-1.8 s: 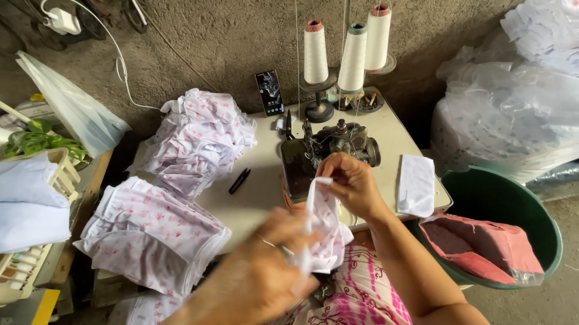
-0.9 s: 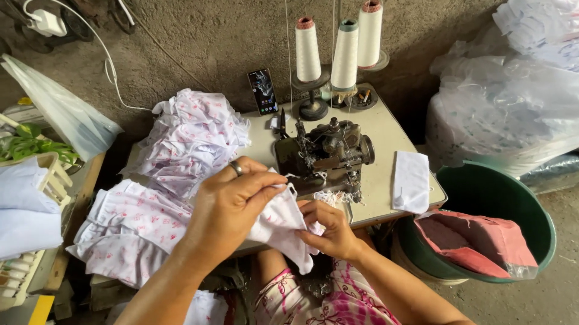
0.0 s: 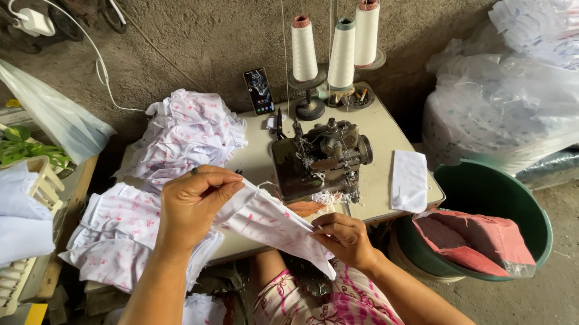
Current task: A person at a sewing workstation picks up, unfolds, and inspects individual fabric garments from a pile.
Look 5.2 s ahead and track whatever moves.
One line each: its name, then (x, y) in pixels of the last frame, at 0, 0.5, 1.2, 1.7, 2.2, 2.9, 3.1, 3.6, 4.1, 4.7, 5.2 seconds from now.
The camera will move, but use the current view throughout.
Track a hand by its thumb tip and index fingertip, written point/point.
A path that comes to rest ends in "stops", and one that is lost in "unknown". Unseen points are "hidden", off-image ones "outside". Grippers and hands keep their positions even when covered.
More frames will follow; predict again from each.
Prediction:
white garment with pink print: (271, 226) (302, 232) (323, 240) (318, 238) (311, 227) (307, 218) (310, 221) (308, 205) (289, 197) (294, 196) (289, 198)
left hand: (241, 187)/(239, 181) (297, 175)/(297, 173) (312, 200)/(311, 180) (313, 190)/(313, 182) (316, 193)/(313, 181) (315, 195)/(313, 185) (314, 194)/(308, 182) (309, 185)/(284, 166) (238, 196)/(230, 190) (306, 238)/(306, 239) (302, 186)/(300, 180)
right hand: (312, 236)/(314, 232) (320, 255)/(318, 258) (342, 264)/(341, 261) (330, 254)/(330, 252) (325, 234)/(323, 236) (315, 209)/(314, 212) (314, 200)/(314, 206) (318, 225)/(322, 230) (338, 233)/(342, 232) (325, 218)/(326, 216) (290, 242)/(292, 239)

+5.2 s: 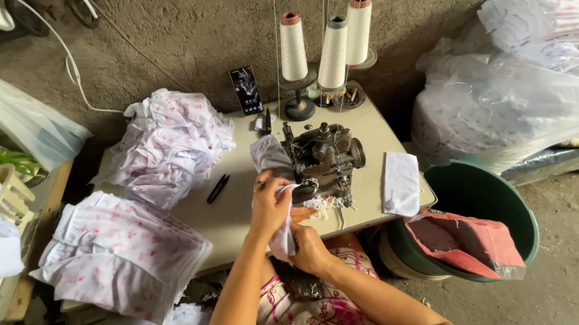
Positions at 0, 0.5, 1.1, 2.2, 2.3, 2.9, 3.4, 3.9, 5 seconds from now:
white garment with pink print: (279, 203) (275, 187) (334, 217) (291, 241) (291, 241) (300, 250) (270, 248) (294, 268) (278, 230)
left hand: (292, 191)/(290, 184) (280, 184)/(276, 177) (324, 210)/(325, 197) (286, 252)/(287, 236) (290, 261)/(279, 234) (277, 250)/(279, 249) (295, 257)/(292, 245) (275, 252)/(279, 240) (297, 190)/(287, 185)
right hand: (280, 248)/(282, 245) (283, 220)/(283, 216) (339, 202)/(328, 203) (312, 215)/(305, 211) (311, 215)/(309, 217) (300, 216)/(296, 206) (293, 220)/(291, 206) (289, 238)/(286, 232) (295, 242)/(290, 237)

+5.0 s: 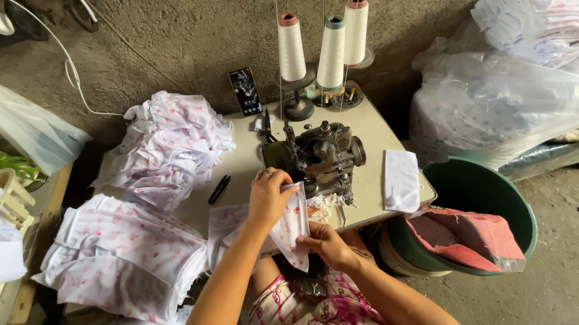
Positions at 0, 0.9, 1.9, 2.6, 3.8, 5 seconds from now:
white garment with pink print: (280, 227) (260, 228) (265, 222) (268, 221) (263, 224) (270, 226)
plain white fabric cuff strip: (401, 181) (401, 181) (401, 181) (401, 181) (429, 154) (293, 227)
left hand: (298, 188)/(288, 183) (293, 215)/(287, 198) (277, 248)/(267, 234) (282, 248)/(274, 235) (325, 232)/(327, 225) (271, 199)/(265, 201)
right hand: (297, 239)/(292, 234) (327, 207)/(327, 192) (318, 221)/(330, 204) (466, 227)/(466, 229) (425, 158)/(425, 157) (322, 248)/(314, 240)

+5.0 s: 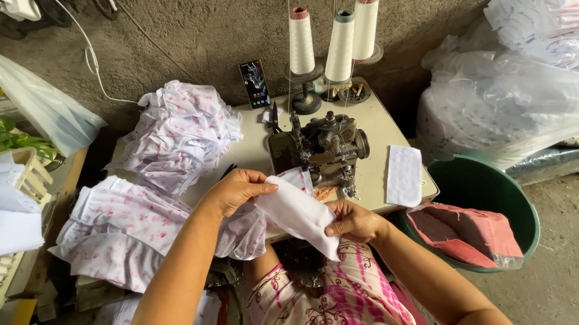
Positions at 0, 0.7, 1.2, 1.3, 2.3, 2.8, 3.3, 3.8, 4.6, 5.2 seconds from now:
white garment with pink print: (249, 226) (249, 226) (249, 226) (249, 226) (262, 219) (263, 217) (263, 216) (264, 210) (262, 196) (262, 197)
plain white fabric cuff strip: (299, 215) (302, 209) (310, 211) (312, 211) (319, 237) (314, 225) (309, 212) (307, 200) (302, 183) (303, 182)
left hand: (279, 187)/(273, 189) (277, 180)/(274, 173) (294, 171)/(290, 167) (298, 169)/(294, 163) (320, 197)/(306, 178) (299, 202)/(317, 185) (307, 200)/(312, 189) (304, 193)/(310, 185) (306, 189)/(310, 184) (302, 186)/(309, 180)
right hand: (326, 235)/(319, 228) (325, 248)/(327, 248) (328, 252)/(323, 252) (328, 254)/(324, 254) (324, 262)/(324, 261) (321, 253)/(323, 253) (319, 196)/(313, 192) (320, 192)/(313, 190) (321, 192)/(313, 191) (310, 199)/(314, 205)

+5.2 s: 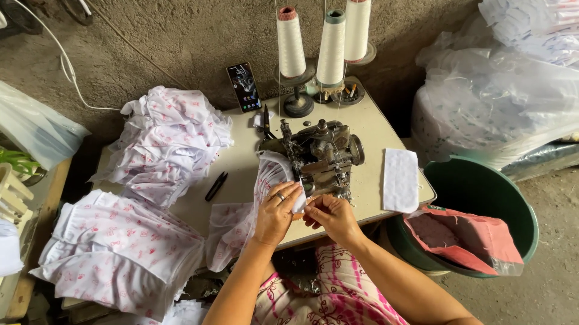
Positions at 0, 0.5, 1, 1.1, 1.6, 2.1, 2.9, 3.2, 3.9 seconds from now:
plain white fabric cuff strip: (296, 190) (296, 192) (295, 192) (296, 192) (296, 192) (296, 192) (291, 182) (293, 183) (286, 171)
left hand: (294, 194)/(302, 188) (297, 197)/(301, 183) (296, 197)/(303, 182) (296, 198)/(303, 182) (298, 199)/(301, 185) (297, 202)/(301, 187) (300, 198)/(301, 196) (309, 208)/(308, 209) (301, 192)/(300, 194)
right hand: (303, 208)/(307, 213) (302, 205)/(306, 212) (305, 207)/(309, 212) (305, 208)/(310, 214) (310, 203)/(312, 205) (304, 208)/(310, 216) (316, 201)/(305, 203) (315, 195)/(305, 197) (316, 200)/(305, 201)

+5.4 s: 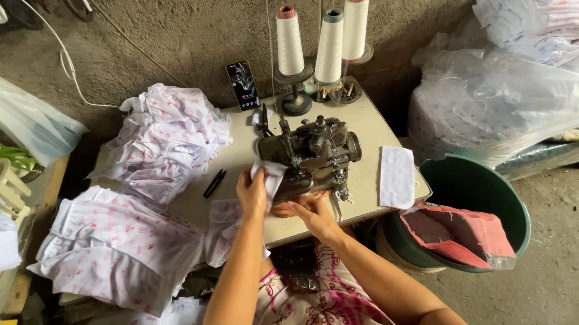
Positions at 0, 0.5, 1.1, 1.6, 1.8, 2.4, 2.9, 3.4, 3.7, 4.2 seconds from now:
white garment with pink print: (237, 215) (306, 224) (289, 226) (301, 272) (296, 262) (269, 228) (253, 241) (243, 230) (245, 236) (274, 225)
plain white fabric cuff strip: (271, 172) (313, 195) (283, 191) (293, 202) (302, 204) (257, 195) (234, 199) (213, 200) (212, 204) (258, 183)
left hand: (264, 167)/(258, 167) (308, 211)/(299, 208) (242, 208)/(242, 195) (331, 266)/(327, 241) (297, 209)/(292, 196) (256, 190)/(262, 189) (240, 197)/(238, 193) (221, 193)/(216, 189) (222, 197)/(216, 194) (269, 173)/(271, 171)
right hand: (290, 205)/(288, 206) (319, 190)/(320, 192) (317, 188)/(319, 182) (292, 199)/(294, 194) (296, 194)/(295, 197) (285, 249)/(291, 242) (286, 264)/(288, 254) (285, 253)/(288, 246) (286, 245)/(291, 244) (301, 249)/(301, 246)

